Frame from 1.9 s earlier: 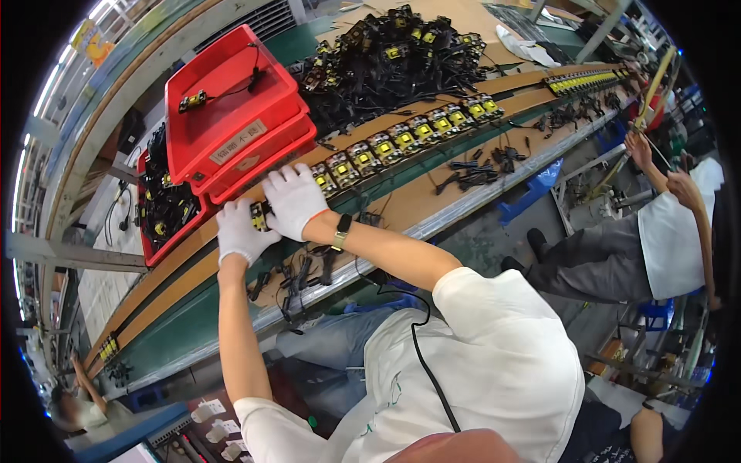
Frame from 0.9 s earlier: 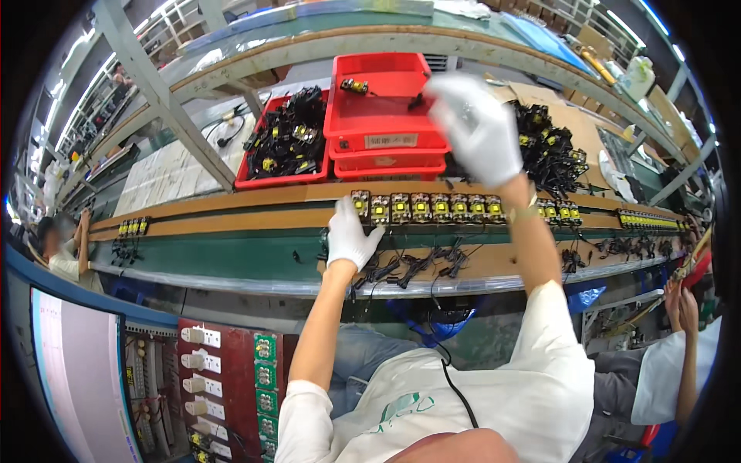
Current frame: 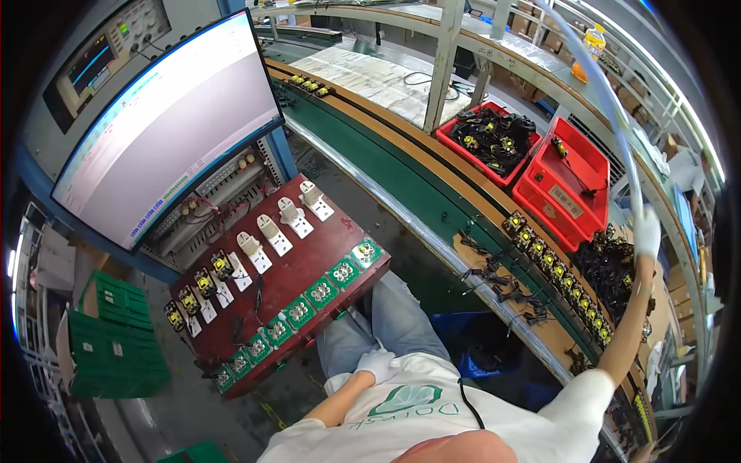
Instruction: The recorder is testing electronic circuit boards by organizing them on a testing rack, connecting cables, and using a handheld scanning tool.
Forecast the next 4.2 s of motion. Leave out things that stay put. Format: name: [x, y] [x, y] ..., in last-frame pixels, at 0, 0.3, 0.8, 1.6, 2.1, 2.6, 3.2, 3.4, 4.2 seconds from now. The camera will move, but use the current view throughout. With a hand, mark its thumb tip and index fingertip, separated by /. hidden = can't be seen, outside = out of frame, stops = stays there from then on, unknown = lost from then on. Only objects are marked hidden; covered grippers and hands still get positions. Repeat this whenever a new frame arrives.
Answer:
long translucent plastic rod: [604, 90] [649, 149] [368, 103] [411, 136] [490, 194] [639, 143] hidden hidden hidden
yellow-black circuit board with cable: [294, 79] [294, 79] [294, 79] [334, 99] [402, 139] [408, 141] stops
yellow-black circuit board with cable: [301, 81] [301, 81] [301, 81] [341, 103] [416, 148] [420, 148] [423, 148] [428, 152] [448, 165]
yellow-black circuit board with cable: [308, 84] [308, 84] [308, 84] [350, 107] [428, 157] [433, 158] [433, 158] [434, 162] [449, 186]
yellow-black circuit board with cable: [315, 88] [315, 88] [315, 88] [359, 112] [439, 166] [446, 167] [446, 167] [445, 170] [463, 189]
yellow-black circuit board with cable: [324, 91] [324, 91] [324, 91] [370, 118] [450, 175] [458, 178] [458, 179] [454, 182] [477, 183]
left hand: [394, 366]/[386, 363] [393, 369]/[388, 364] [374, 364]/[372, 357] [337, 373]/[335, 375] [339, 367]/[334, 371] [387, 376]/[382, 368] [422, 152]/[418, 144] [429, 152]/[418, 144] [450, 182]/[438, 176]
right hand: [634, 200]/[636, 216] [605, 334]/[609, 332] [419, 164]/[426, 153] [474, 194]/[476, 185] [569, 302]/[578, 275] [675, 258]/[683, 241] [464, 176]/[487, 181] [454, 169]/[479, 177] [466, 183]/[479, 182]

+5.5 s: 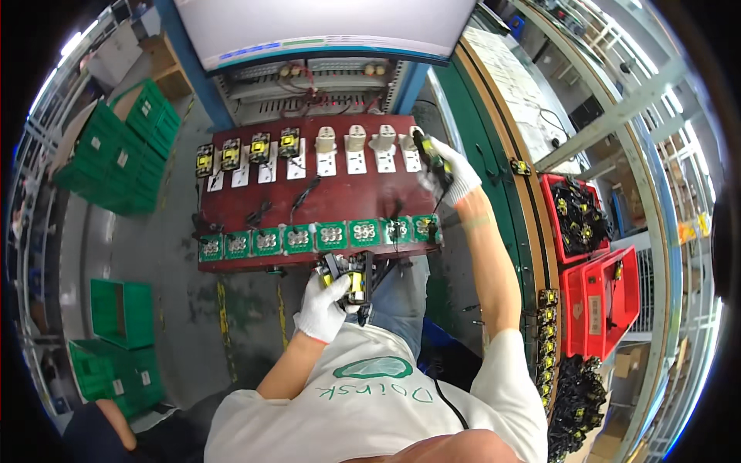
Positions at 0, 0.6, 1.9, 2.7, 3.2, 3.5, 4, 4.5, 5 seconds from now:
yellow-black circuit board with cable: [336, 273] [301, 263] [348, 177] [327, 231] [325, 184] [334, 141] [305, 137] [306, 140] [326, 140]
yellow-black circuit board with cable: [357, 284] [332, 274] [371, 160] hidden hidden [359, 138] stops
yellow-black circuit board with cable: [432, 159] [409, 141] [422, 140] stops
left hand: [345, 283]/[347, 263] [319, 279]/[324, 255] [357, 184]/[351, 173] [323, 232]/[336, 229] [325, 189]/[335, 188] [330, 129]/[339, 137] [299, 125]/[309, 132] [304, 126]/[314, 137] [390, 264]/[370, 270]
right hand: [441, 141]/[429, 142] [404, 126]/[406, 132] [365, 173]/[370, 153] [378, 117]/[382, 122] [365, 122]/[380, 125] [406, 173]/[407, 158] [372, 294]/[366, 286] [372, 304]/[368, 295] [409, 260]/[416, 262]

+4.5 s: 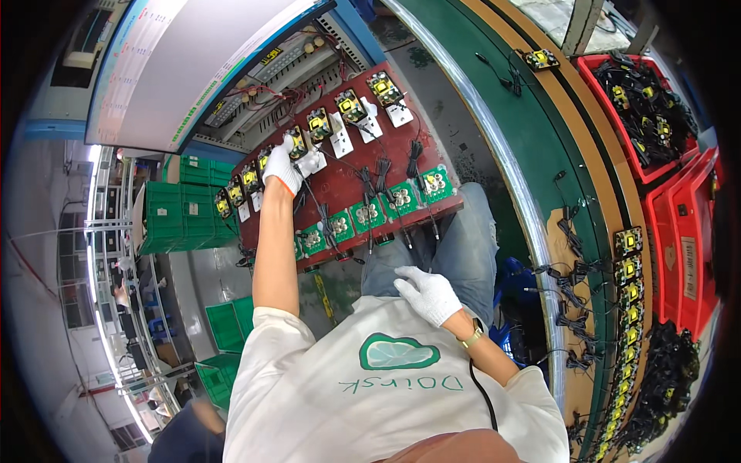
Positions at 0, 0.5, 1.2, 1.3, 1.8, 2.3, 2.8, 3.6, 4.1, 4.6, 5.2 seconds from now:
left hand: [286, 133]/[303, 135] [410, 237]/[392, 248] [379, 184]/[383, 178] [386, 187]/[389, 183] [398, 191]/[396, 185] [357, 265]/[355, 262] [349, 253]/[351, 247] [324, 221]/[328, 218] [329, 223]/[330, 218] [338, 222]/[339, 215] [288, 284]/[292, 279]
right hand: [402, 284]/[401, 273] [435, 225]/[446, 224] [443, 169]/[447, 163] [440, 172]/[442, 161] [441, 178]/[443, 168] [427, 241]/[432, 240] [390, 223]/[381, 232] [367, 200]/[372, 200] [370, 206]/[375, 204] [372, 207]/[373, 199] [407, 245]/[416, 243]

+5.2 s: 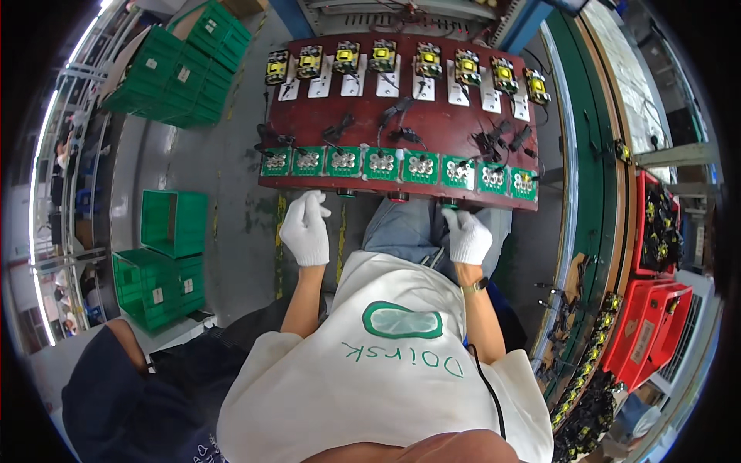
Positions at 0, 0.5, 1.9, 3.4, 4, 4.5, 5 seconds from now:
yellow-black circuit board with cable: [309, 61] [309, 61] [308, 64] [632, 241] [620, 243] [626, 247] hidden
left hand: [313, 200]/[318, 195] [340, 150]/[339, 147] [305, 86]/[284, 51] [613, 243]/[636, 231] [598, 239]/[625, 234] [614, 260]/[632, 227] [413, 262]/[413, 248]
right hand: [450, 215]/[457, 217] [374, 150]/[382, 146] [355, 73]/[355, 37] [611, 247]/[627, 254] [609, 244]/[631, 261] [607, 255]/[629, 258] [623, 181]/[629, 188]

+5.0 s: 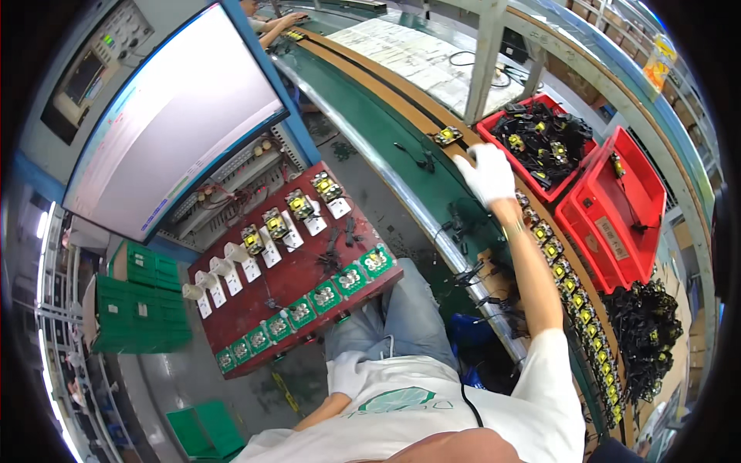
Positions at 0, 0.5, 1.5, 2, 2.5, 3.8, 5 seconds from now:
long translucent plastic rod: hidden hidden hidden hidden [658, 104] [405, 163] [380, 192]
left hand: [369, 367]/[364, 358] [361, 358]/[336, 354] [390, 341]/[385, 337] [393, 341]/[387, 340] [392, 339]/[386, 337] [386, 354]/[381, 351] [390, 331]/[380, 341]
right hand: [459, 161]/[474, 155] [443, 153]/[453, 135] [448, 151]/[472, 147] [528, 96]/[521, 73] [692, 190]/[710, 203] [403, 305]/[416, 304] [379, 301]/[389, 304]

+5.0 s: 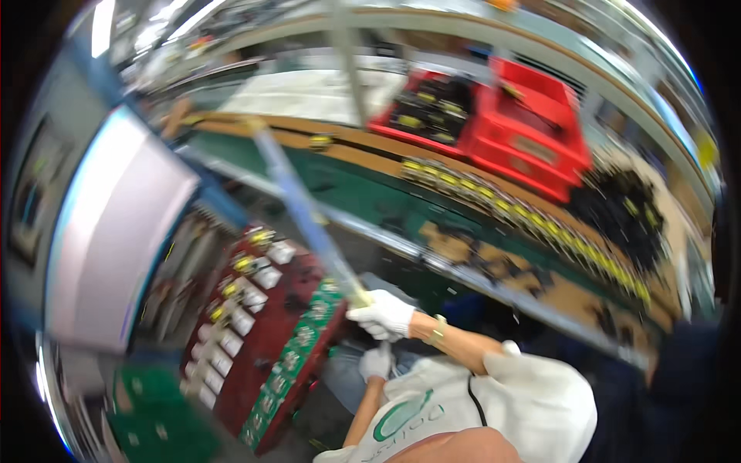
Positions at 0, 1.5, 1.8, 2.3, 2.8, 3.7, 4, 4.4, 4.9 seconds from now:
long translucent plastic rod: [307, 220] [347, 228] [348, 236] [343, 244] [312, 264] [311, 251] [311, 253] [311, 249] [303, 239]
left hand: [387, 346]/[384, 359] [403, 356]/[421, 358] [402, 355]/[420, 356] [402, 362]/[419, 361] [374, 357]/[404, 355] [386, 359]/[406, 358] [386, 359]/[404, 355] [384, 359]/[405, 356] [386, 340]/[391, 332]
right hand: [353, 317]/[363, 315] [406, 374]/[404, 365] [403, 376]/[402, 365] [403, 380]/[400, 370] [382, 377]/[392, 376] [382, 375]/[389, 376] [383, 374]/[388, 376] [382, 375]/[388, 378] [384, 374]/[385, 369]

